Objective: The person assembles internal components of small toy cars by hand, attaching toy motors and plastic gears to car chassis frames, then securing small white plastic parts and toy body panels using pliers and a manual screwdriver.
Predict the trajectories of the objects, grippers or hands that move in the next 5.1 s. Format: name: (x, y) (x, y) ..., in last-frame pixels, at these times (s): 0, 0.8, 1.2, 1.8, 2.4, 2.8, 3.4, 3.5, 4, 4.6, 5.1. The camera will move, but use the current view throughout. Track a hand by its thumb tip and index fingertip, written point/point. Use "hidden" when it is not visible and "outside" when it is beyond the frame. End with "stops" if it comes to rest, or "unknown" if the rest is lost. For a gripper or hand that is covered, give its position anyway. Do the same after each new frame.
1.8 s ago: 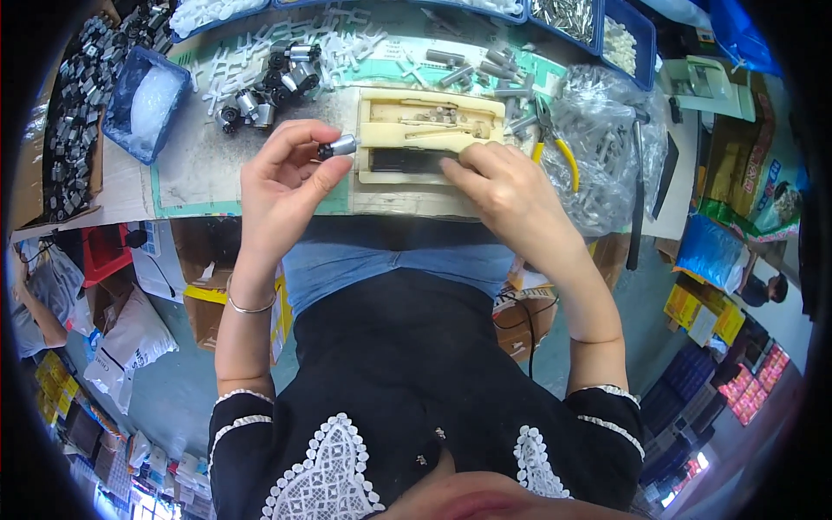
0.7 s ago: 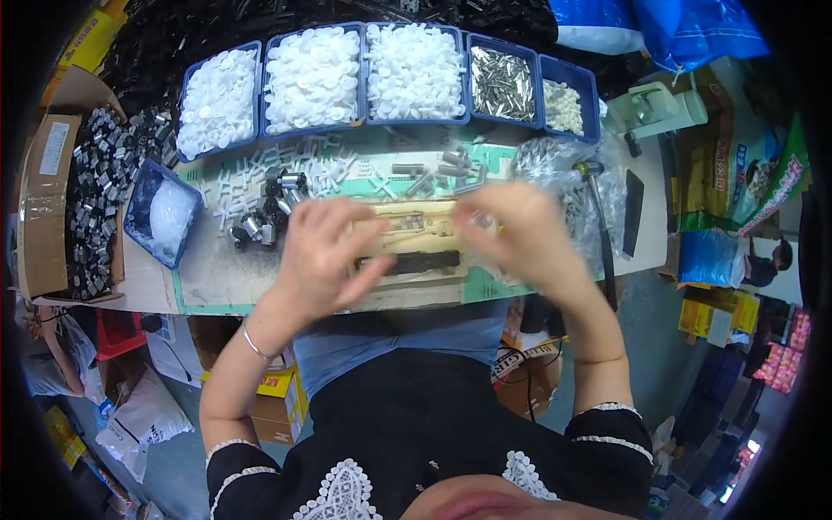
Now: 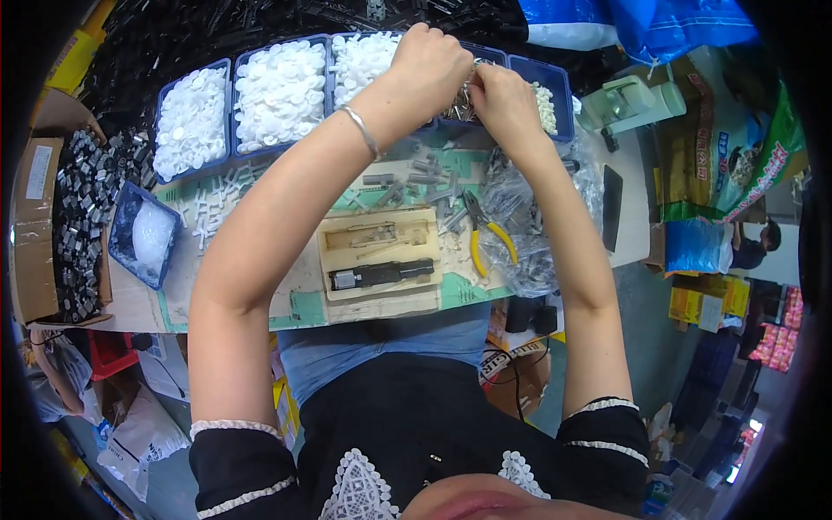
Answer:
white plastic gear: hidden (382, 221) (372, 247) (363, 278) stops
thin metal axle pin: hidden (395, 224) (379, 244) hidden hidden hidden hidden hidden hidden hidden hidden
white plastic gear: hidden hidden hidden hidden hidden hidden hidden (341, 171) (364, 227) (377, 311) (372, 278)
thin metal axle pin: hidden hidden hidden hidden hidden hidden (438, 134) (388, 165) (372, 226) hidden hidden
left hand: (438, 75)/(440, 74) (361, 223)/(361, 210) (361, 258)/(343, 247) (356, 305)/(361, 291) (374, 295)/(369, 280) (288, 131)/(280, 127) (306, 145)/(301, 145) (331, 177)/(335, 175) (347, 226)/(355, 226) (371, 317)/(364, 283) (386, 319)/(383, 286)
right hand: (473, 85)/(480, 89) (400, 234)/(413, 230) (390, 252)/(397, 247) (381, 276)/(378, 269) (460, 108)/(474, 103) (463, 99)/(474, 99) (442, 103)/(446, 98) (397, 161)/(415, 148) (372, 231)/(398, 243) (398, 312)/(391, 303) (395, 289)/(389, 279)

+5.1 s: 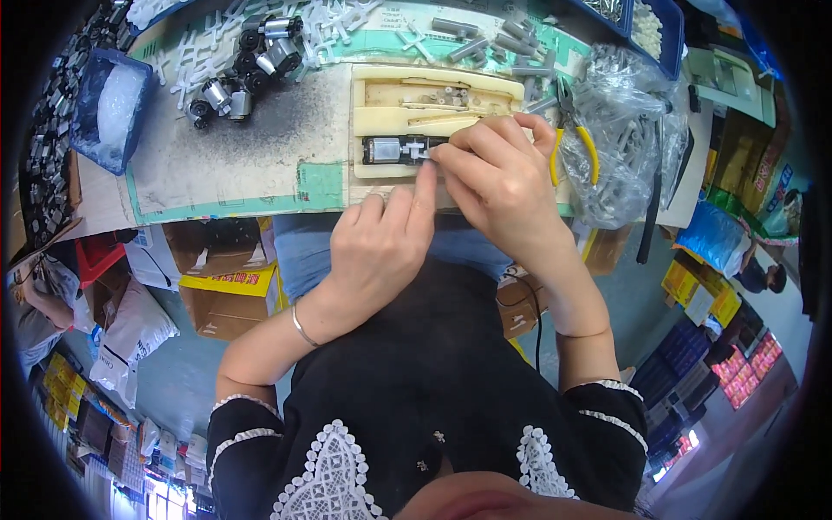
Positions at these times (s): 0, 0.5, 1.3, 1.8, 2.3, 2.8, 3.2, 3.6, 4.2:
white plastic gear: hidden hidden hidden (399, 54) (450, 136) (438, 170) (439, 149) stops
thin metal axle pin: hidden hidden hidden (423, 64) (452, 122) (439, 152) hidden hidden hidden
left hand: (420, 210)/(428, 167) (406, 175)/(394, 144) outside (371, 38)/(387, 43) (430, 141)/(418, 106) (434, 198)/(415, 127) (395, 182)/(407, 152) (418, 203)/(430, 172) (358, 101)/(368, 64)
right hand: (446, 174)/(443, 159) outside outside (433, 85)/(472, 78) (468, 113)/(492, 106) (462, 179)/(465, 169) (464, 159)/(467, 154) (476, 166)/(471, 147) (505, 137)/(502, 106)

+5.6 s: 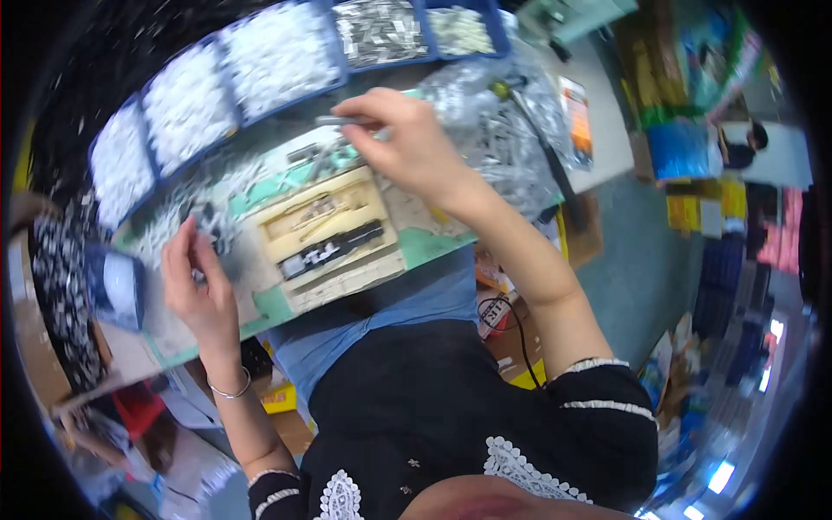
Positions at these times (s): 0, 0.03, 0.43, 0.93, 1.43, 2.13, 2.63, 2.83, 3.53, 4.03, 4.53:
gray plastic cylinder: (341, 121) (338, 124) (352, 141) (321, 152) (260, 240) (343, 251) (358, 242) (357, 238) (365, 237) stops
white cross-shaped plastic piston: hidden hidden hidden hidden (223, 264) (323, 258) (340, 248) (342, 243) (336, 247) stops
left hand: (203, 240)/(194, 219) (201, 251)/(189, 231) (119, 316)/(114, 306) (127, 288)/(124, 280) (209, 272)/(203, 252) (320, 277)/(308, 252) (334, 276)/(329, 254) (339, 273)/(334, 247) (68, 183)/(57, 175) (97, 85)/(78, 76) (84, 97)/(79, 93)
right hand: (351, 134)/(345, 120) (350, 135)/(341, 118) (377, 133)/(367, 119) (349, 163)/(342, 126) (305, 259)/(280, 215) (381, 266)/(363, 247) (388, 254)/(375, 236) (389, 249)/(379, 231) (411, 226)/(411, 211) (408, 205)/(399, 193) (390, 199)/(378, 189)

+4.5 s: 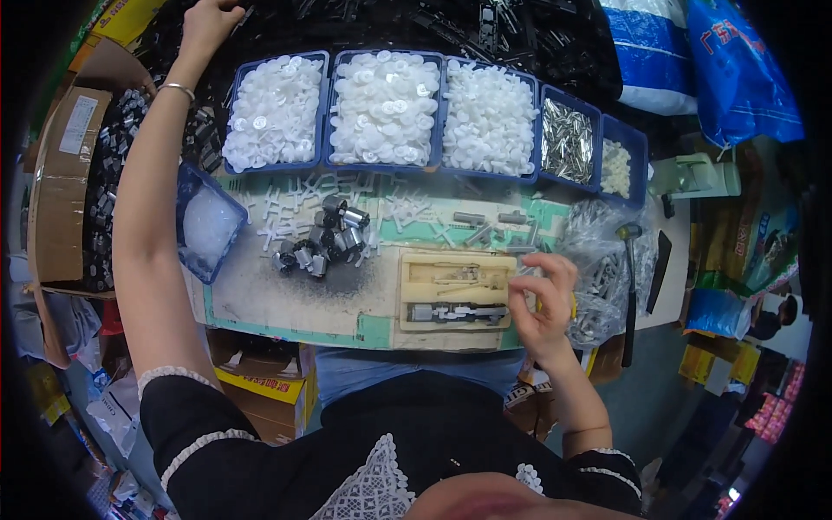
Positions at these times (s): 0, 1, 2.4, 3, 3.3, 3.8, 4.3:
black plastic body panel: hidden (419, 197) (451, 309) (466, 313) stops
small hammer with yellow tip and black handle: (632, 292) (632, 292) (632, 292) (631, 253) (639, 262) (569, 333) (539, 349)
left hand: (233, 10)/(228, 3) (357, 220)/(364, 202) (412, 319)/(431, 302) (440, 327)/(451, 311) (441, 326)/(453, 308) (450, 320)/(454, 306) (446, 319)/(448, 306)
right hand: (513, 290)/(513, 282) (430, 217)/(430, 197) (468, 305)/(458, 290) (628, 252)/(636, 238) (634, 236)/(640, 230) (548, 318)/(558, 283) (506, 334)/(510, 304)

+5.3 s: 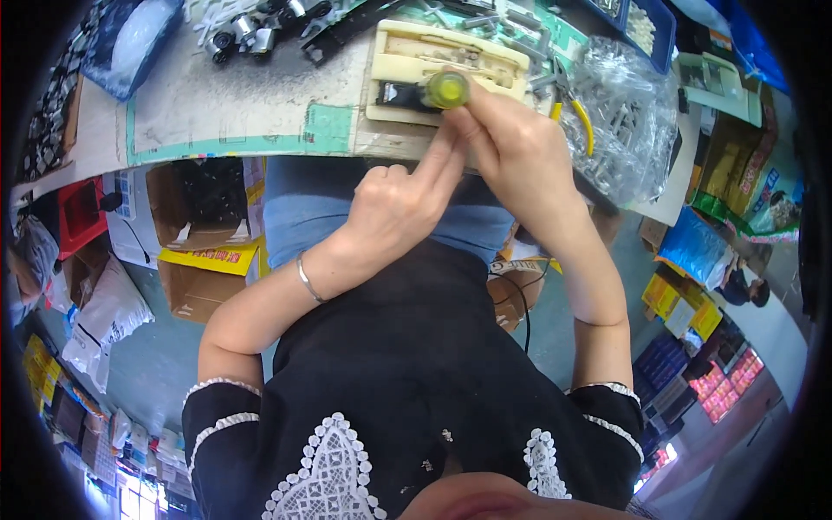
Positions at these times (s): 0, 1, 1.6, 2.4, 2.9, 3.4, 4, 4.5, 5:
black plastic chassis frame: hidden hidden (460, 81) (490, 96) (302, 226) hidden hidden hidden hidden
black plastic body panel: (419, 97) (445, 105) (470, 69) (494, 94) (308, 228) hidden hidden hidden hidden
small hammer with yellow tip and black handle: (514, 143) (671, 132) (646, 165) stops
yellow-handled pliers: (569, 107) (569, 107) (571, 110) (515, 144) (578, 144) (556, 92) stops
black plastic chassis frame: hidden hidden hidden hidden hidden hidden outside (429, 94) (421, 96)
left hand: (430, 176)/(451, 135) (452, 169)/(464, 132) (476, 85)/(464, 42) (483, 104)/(501, 71) (319, 259)/(328, 239) (241, 200)/(235, 171) (292, 126)/(297, 98) outside outside
right hand: (454, 118)/(455, 81) (664, 104)/(678, 106) (573, 126)/(581, 130) (501, 176)/(517, 187) (554, 159)/(569, 167) outside outside (439, 132)/(436, 113) (432, 131)/(433, 114)

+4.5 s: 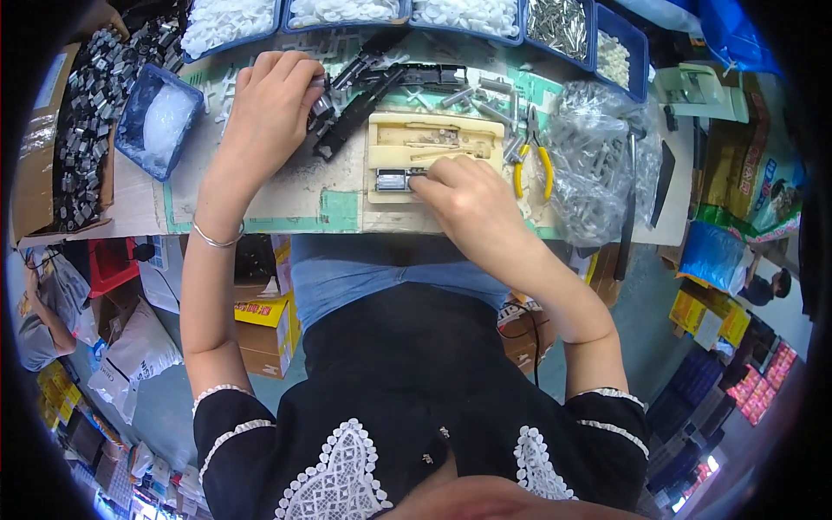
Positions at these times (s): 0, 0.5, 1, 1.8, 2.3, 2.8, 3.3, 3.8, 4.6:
black plastic chassis frame: (416, 178) (410, 181) (431, 182) (440, 182) stops
small silver toy motor: hidden (320, 84) (398, 179) stops
white plastic gear: hidden hidden hidden hidden hidden hidden hidden (487, 106) (427, 198)
thin metal axle pin: hidden hidden hidden hidden hidden hidden (556, 59) (506, 108) hidden
left hand: (310, 87)/(317, 73) (310, 93)/(325, 69) (404, 190)/(390, 177) (382, 72)/(349, 47) (372, 87)/(352, 72) (489, 28)/(492, 19) (502, 12)/(501, 7) (456, 100)/(483, 98) (412, 225)/(421, 205)
right hand: (432, 204)/(427, 189) (426, 205)/(425, 190) (458, 206)/(465, 196) (562, 73)/(567, 68) (550, 23)/(556, 22) (562, 22)/(561, 17) (570, 61)/(578, 62) (497, 123)/(529, 129) (444, 209)/(451, 200)

